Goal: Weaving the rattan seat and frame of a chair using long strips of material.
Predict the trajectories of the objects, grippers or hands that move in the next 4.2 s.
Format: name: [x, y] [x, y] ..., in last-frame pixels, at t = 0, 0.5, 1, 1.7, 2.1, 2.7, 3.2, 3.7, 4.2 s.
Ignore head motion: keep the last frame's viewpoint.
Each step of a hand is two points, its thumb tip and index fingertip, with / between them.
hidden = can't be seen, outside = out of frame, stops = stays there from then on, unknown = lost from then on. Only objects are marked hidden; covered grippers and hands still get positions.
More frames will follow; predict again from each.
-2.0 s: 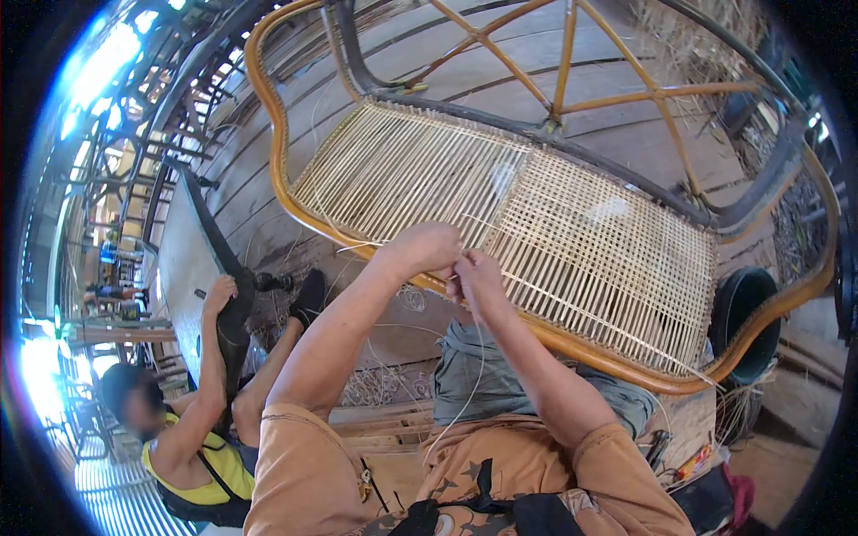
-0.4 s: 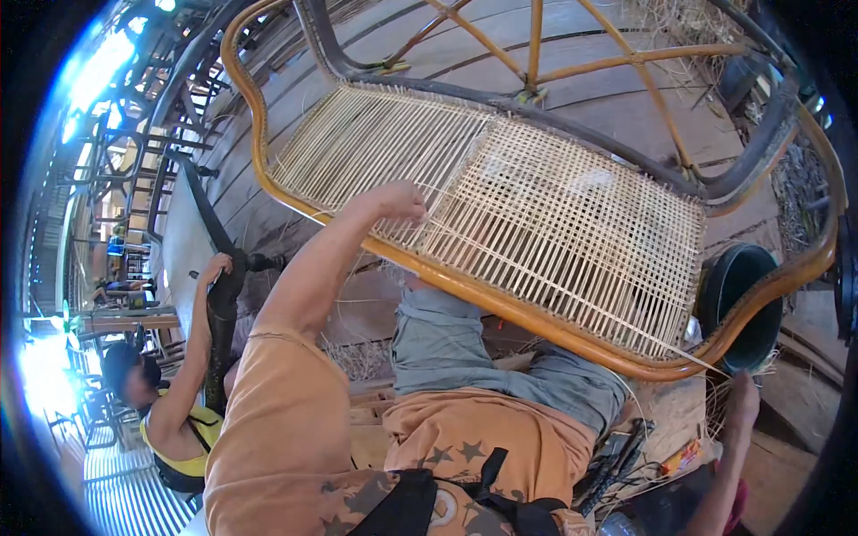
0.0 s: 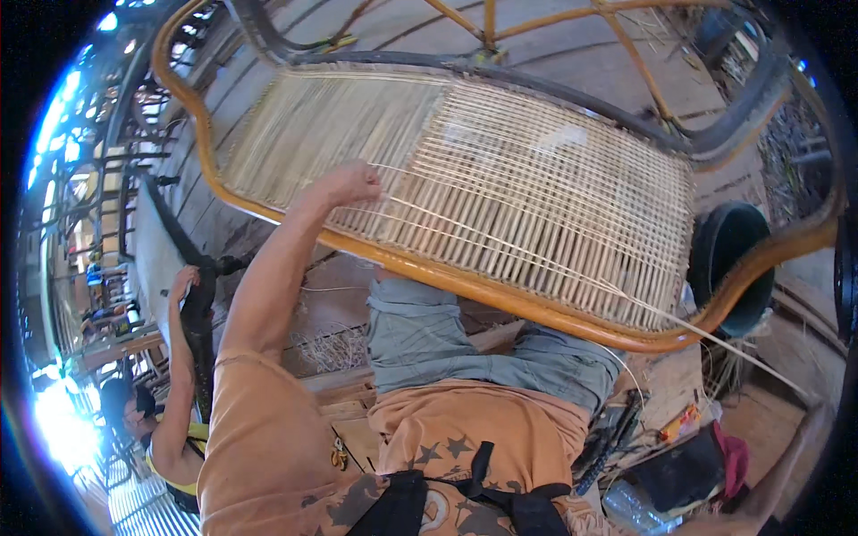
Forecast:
thin rattan strip: [550, 261] [527, 254] [539, 259] [543, 260] [543, 259] [520, 286] [532, 264] [499, 248] [548, 258]
pair of long rattan strips: [530, 252] [525, 260] [526, 259] [530, 264] [538, 257] [492, 233] stops
left hand: [369, 199]/[359, 197] [360, 192]/[350, 195] [351, 190]/[343, 191] [353, 188]/[345, 187] [335, 189]/[333, 172] [347, 223]/[339, 217] [360, 217]/[346, 217] [305, 188]/[290, 192] [354, 228]/[338, 230]
right hand: [806, 349]/[807, 343] [669, 318]/[673, 316] [692, 319]/[697, 323] [741, 329]/[745, 332] [694, 323]/[698, 312] [680, 328]/[688, 329] [707, 268]/[705, 267] [685, 276]/[683, 278] [737, 248]/[738, 257]

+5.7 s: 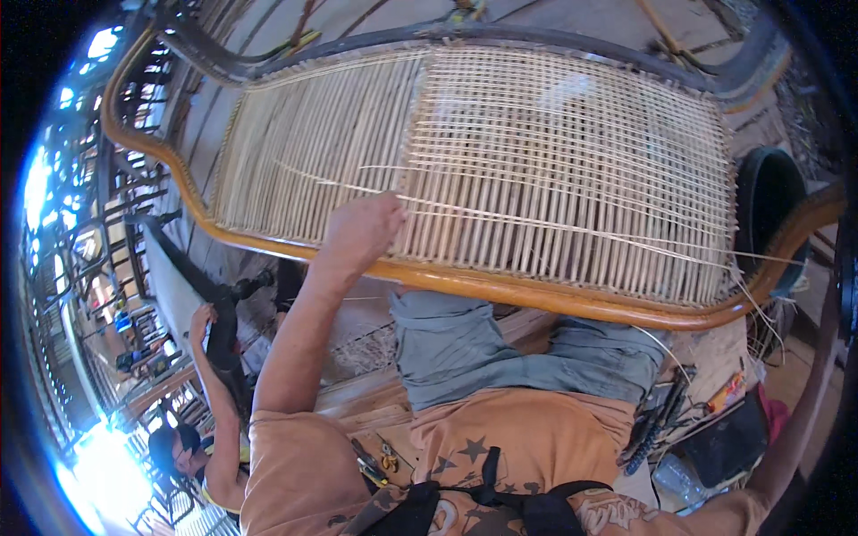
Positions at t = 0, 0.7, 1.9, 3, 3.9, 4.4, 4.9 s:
thin rattan strip: [576, 229] [535, 218] [569, 207] [548, 201] stops
pair of long rattan strips: [509, 221] [509, 221] [509, 221] [525, 217] [502, 235] [532, 236] [505, 243]
left hand: [407, 211]/[391, 213] [315, 125]/[306, 132] [400, 187]/[403, 174] [401, 197]/[397, 187] [264, 228]/[261, 226] [392, 230]/[376, 225] [267, 219]/[258, 222]

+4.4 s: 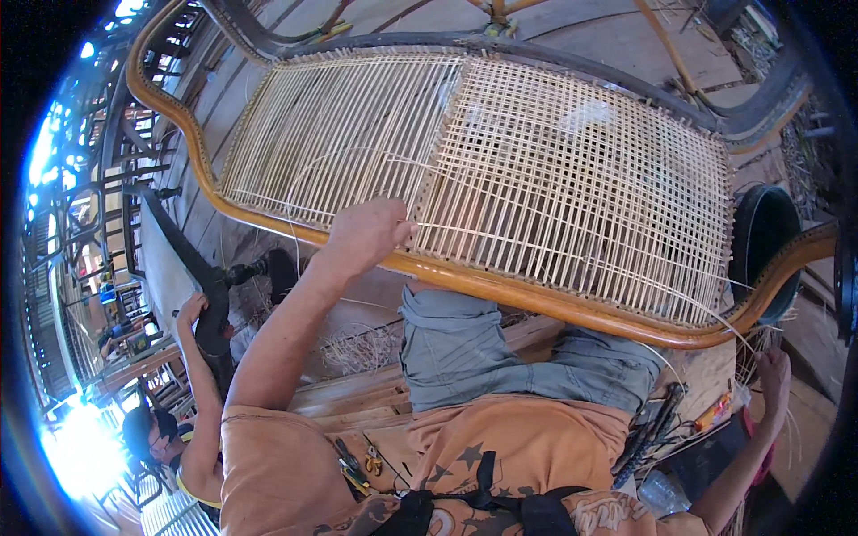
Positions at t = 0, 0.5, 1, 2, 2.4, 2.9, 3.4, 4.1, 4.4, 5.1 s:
thin rattan strip: [563, 214] [563, 214] [563, 214] [560, 232] [571, 238] stops
pair of long rattan strips: [543, 249] [517, 253] [562, 264] [541, 271] stops
left hand: [412, 227]/[396, 221] [280, 202]/[269, 204] [315, 217]/[319, 215] [697, 282]/[712, 270] [717, 292]/[725, 283] [727, 280]/[719, 286] [724, 274]/[721, 273] [731, 275]/[728, 277] [727, 281]/[719, 282] [719, 278]/[710, 286]
right hand: [763, 355]/[766, 365] [732, 334]/[736, 340] [769, 343]/[771, 336] [732, 299]/[730, 288] [738, 290]/[737, 292] [751, 307]/[749, 301] [746, 300]/[736, 293] [735, 309]/[731, 303] [738, 309]/[733, 305] [730, 305]/[728, 295]

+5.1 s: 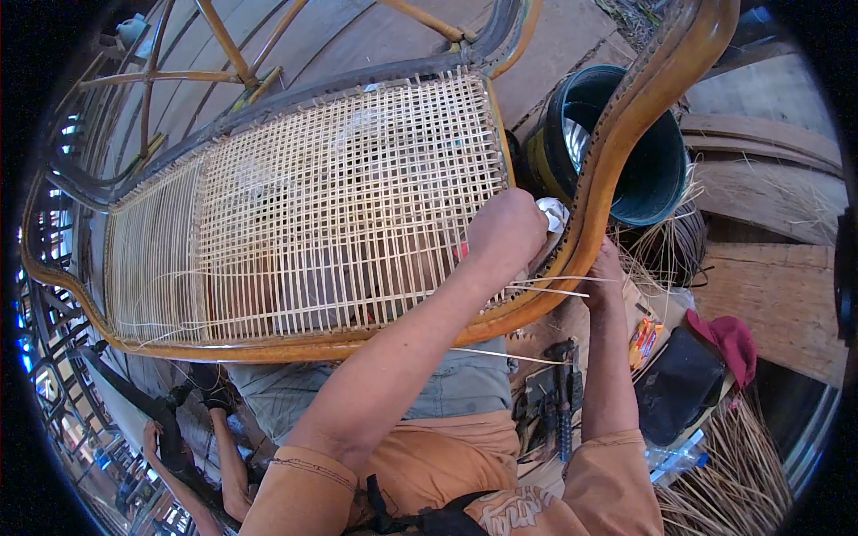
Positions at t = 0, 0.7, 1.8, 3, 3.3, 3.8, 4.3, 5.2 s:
thin rattan strip: [362, 263] [362, 263] [347, 262] [328, 267] stops
left hand: [532, 215]/[529, 229] [533, 221]/[529, 228] [496, 224]/[486, 218] [497, 247]/[506, 222] [496, 245]/[508, 218] [495, 238]/[509, 218] [490, 252]/[501, 230] [478, 242]/[487, 216]
right hand: [577, 231]/[573, 220] [573, 233]/[569, 222] [618, 229]/[620, 220] [547, 216]/[542, 200] [555, 223]/[555, 208] [551, 226]/[551, 214] [546, 224]/[545, 212] [530, 223]/[523, 209]

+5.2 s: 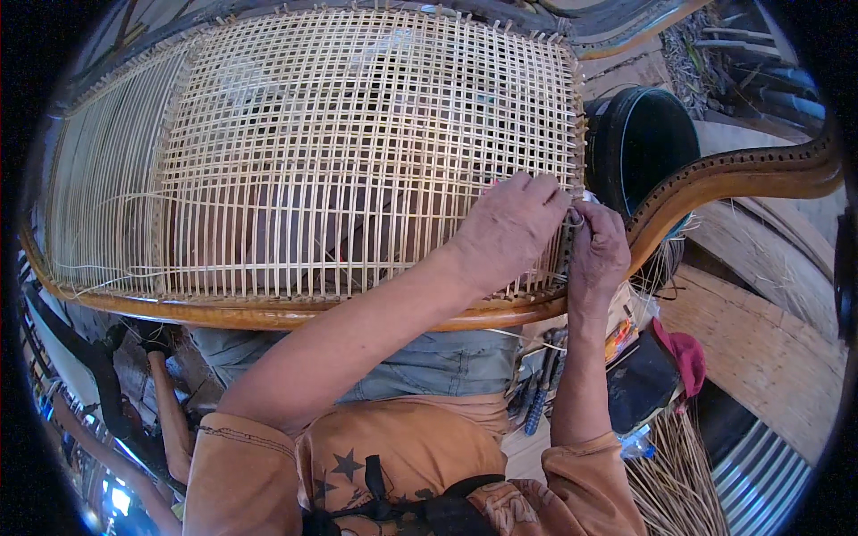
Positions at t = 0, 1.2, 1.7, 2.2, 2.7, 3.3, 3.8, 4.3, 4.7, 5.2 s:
thin rattan strip: [349, 212] [317, 196] [311, 199] [331, 210] [342, 209] [351, 210] [350, 210] [337, 199] [370, 196] [338, 207]
small knife with dark handle: hidden hidden hidden hidden hidden hidden hidden hidden [553, 361] [591, 393]
left hand: [541, 225]/[557, 201] [157, 203]/[144, 202] [145, 207]/[146, 196] [167, 196]/[158, 214] [142, 192]/[132, 213] [131, 192]/[123, 210] [129, 190]/[122, 206] [119, 193]/[113, 208] [191, 218]/[188, 194] [506, 227]/[509, 214]
right hand: [584, 218]/[583, 204] [581, 215]/[590, 199] [582, 216]/[592, 201] [574, 212]/[582, 204] [575, 215]/[585, 212] [589, 209]/[587, 212] [578, 207]/[585, 215] [688, 280]/[691, 268] [551, 373]/[554, 367] [603, 387]/[593, 378]

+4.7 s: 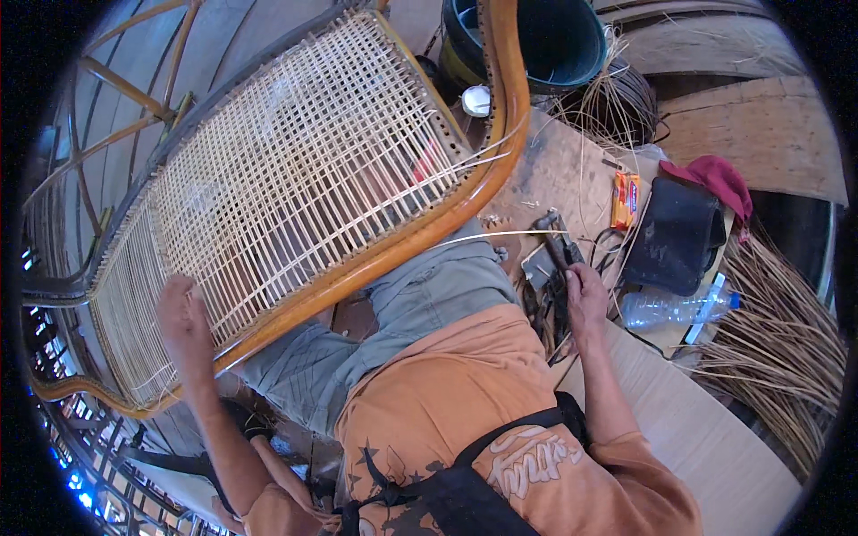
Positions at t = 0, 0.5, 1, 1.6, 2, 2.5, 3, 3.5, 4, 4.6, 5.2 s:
thin rattan strip: [302, 214] [269, 233] [283, 227] [281, 224] [284, 224] [282, 214] [282, 219] [276, 224] [274, 230] stops
small knife with dark handle: [568, 257] [623, 267] [460, 145] [443, 138] [450, 136] [471, 122] [468, 113] [448, 106] [423, 145] [415, 153] [423, 142]
left hand: [194, 294]/[186, 282] [385, 165]/[378, 155] [409, 145]/[401, 138] [414, 135]/[405, 133] [416, 131]/[413, 125] [445, 159]/[429, 119] [453, 158]/[431, 116] [388, 145]/[382, 124] [380, 162]/[373, 149] [382, 160]/[379, 152] [393, 148]/[387, 144]
right hand: [572, 270]/[574, 262] [631, 254]/[616, 250] [469, 161]/[485, 154] [448, 146]/[472, 151] [453, 143]/[480, 148] [480, 139]/[495, 128] [484, 126]/[496, 118] [472, 94]/[473, 92] [437, 153]/[460, 153] [427, 162]/[449, 157] [433, 149]/[457, 151]

